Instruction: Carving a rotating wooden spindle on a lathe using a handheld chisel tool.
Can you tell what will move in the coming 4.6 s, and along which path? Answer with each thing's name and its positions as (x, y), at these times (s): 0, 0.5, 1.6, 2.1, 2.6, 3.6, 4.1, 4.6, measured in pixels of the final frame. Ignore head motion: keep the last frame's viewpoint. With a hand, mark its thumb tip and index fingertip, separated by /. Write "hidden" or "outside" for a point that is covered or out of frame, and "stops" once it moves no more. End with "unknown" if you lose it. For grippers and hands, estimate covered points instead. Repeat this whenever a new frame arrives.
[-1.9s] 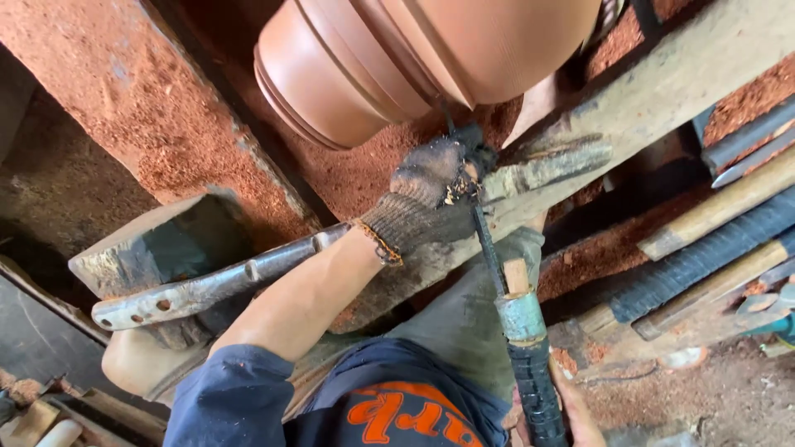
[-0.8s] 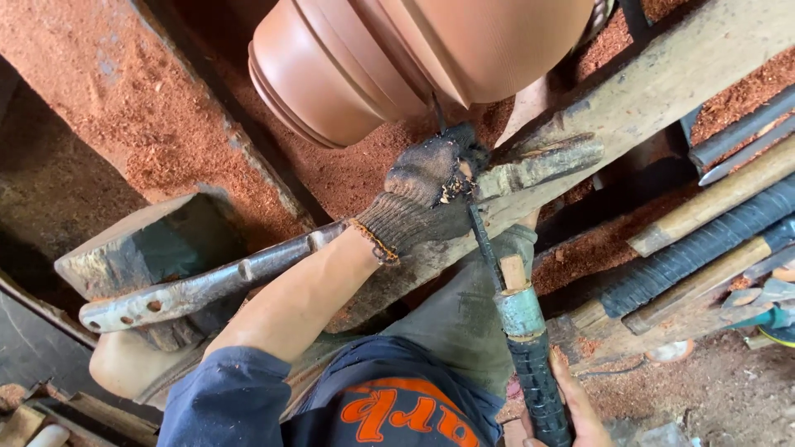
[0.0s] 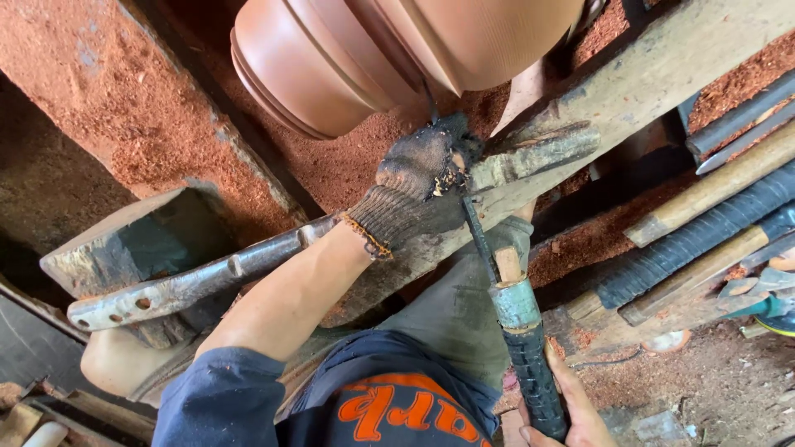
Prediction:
long chisel with black wrapped handle: (508, 289) (507, 291) (532, 318) (540, 302) (526, 298) stops
left hand: (464, 157)/(459, 152) (467, 171)/(457, 164) (466, 178)/(462, 162) (466, 185)/(455, 179) (465, 164)/(461, 148) (466, 162)/(461, 150) stops

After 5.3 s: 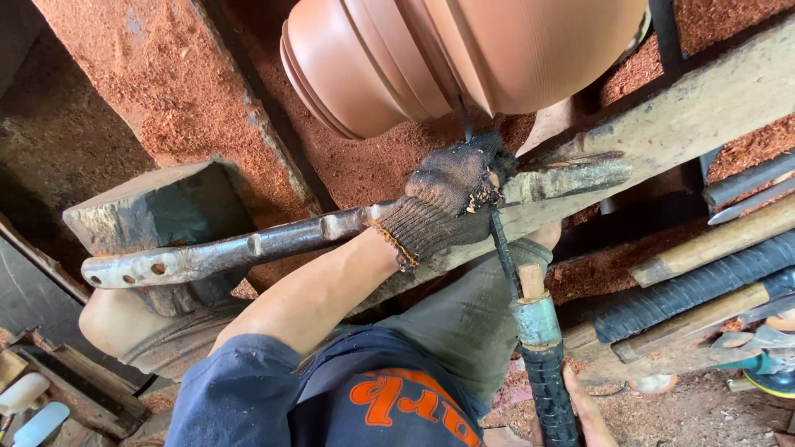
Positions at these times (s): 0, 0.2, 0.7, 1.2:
left hand: (496, 186)/(490, 172) (494, 184)/(491, 168) (504, 171)/(498, 166) (493, 188)/(488, 177)

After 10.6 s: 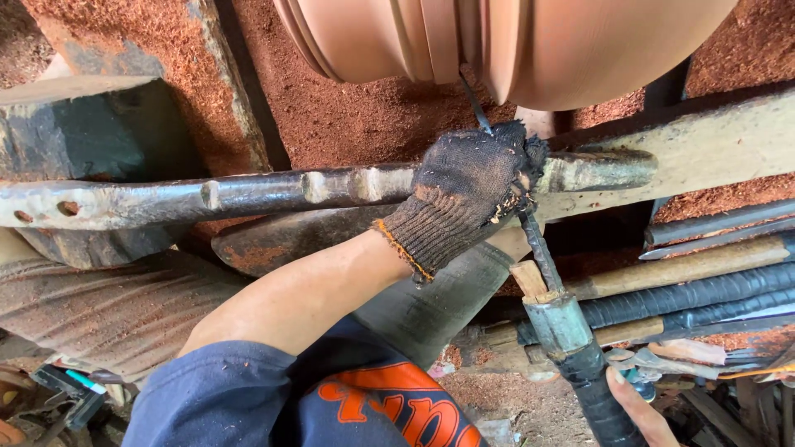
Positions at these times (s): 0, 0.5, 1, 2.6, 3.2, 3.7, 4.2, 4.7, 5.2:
long chisel with black wrapped handle: (553, 304) (550, 303) (547, 308) (542, 291) (560, 339) (521, 314) stops
left hand: (520, 186)/(509, 166) (518, 177)/(507, 160) (521, 178)/(510, 160) (524, 171)/(509, 162) (518, 198)/(511, 180) (514, 195)/(507, 175) (519, 201)/(502, 191) (518, 207)/(504, 190) (520, 212)/(504, 191)

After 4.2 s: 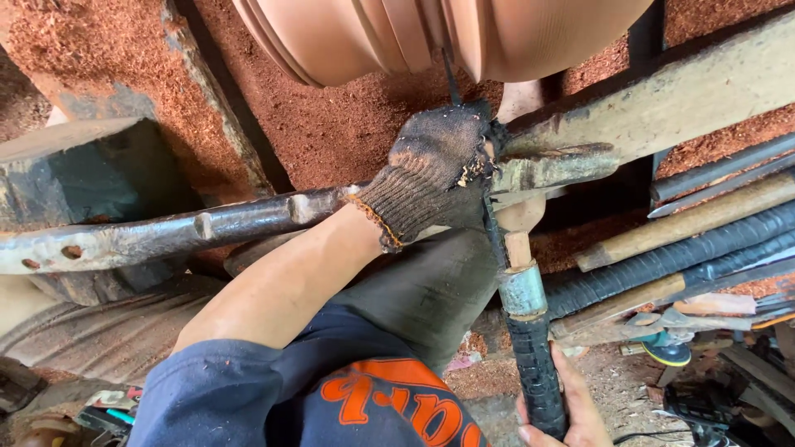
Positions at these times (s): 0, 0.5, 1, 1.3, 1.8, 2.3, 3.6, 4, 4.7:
right hand: (520, 432)/(555, 351) (520, 427)/(554, 351) (518, 422)/(553, 350) (518, 419)/(553, 349) (517, 420)/(552, 349) (519, 418)/(554, 346) (520, 405)/(550, 336) (512, 405)/(546, 338) (521, 402)/(551, 334)

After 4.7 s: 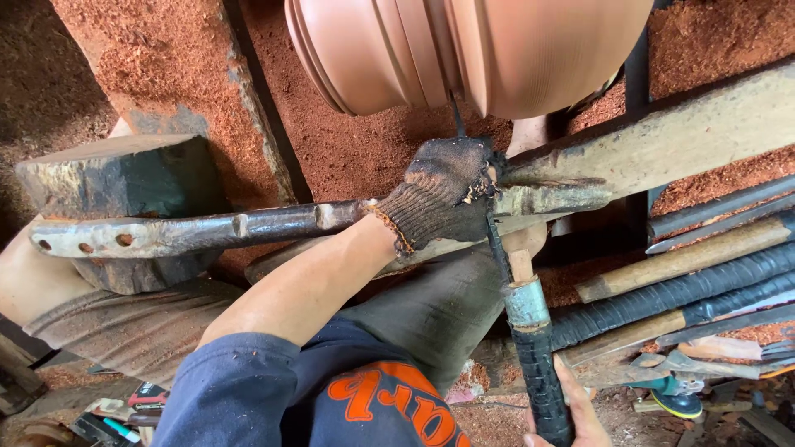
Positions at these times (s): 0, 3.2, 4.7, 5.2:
long chisel with black wrapped handle: (519, 288) (512, 343) (495, 309) (495, 307)
left hand: (488, 188)/(474, 178) (464, 222)/(448, 197) (491, 193)/(481, 188) (493, 192)/(487, 179)
right hand: (525, 432)/(557, 362) (567, 443)/(532, 438) outside/(525, 389) outside/(529, 387)

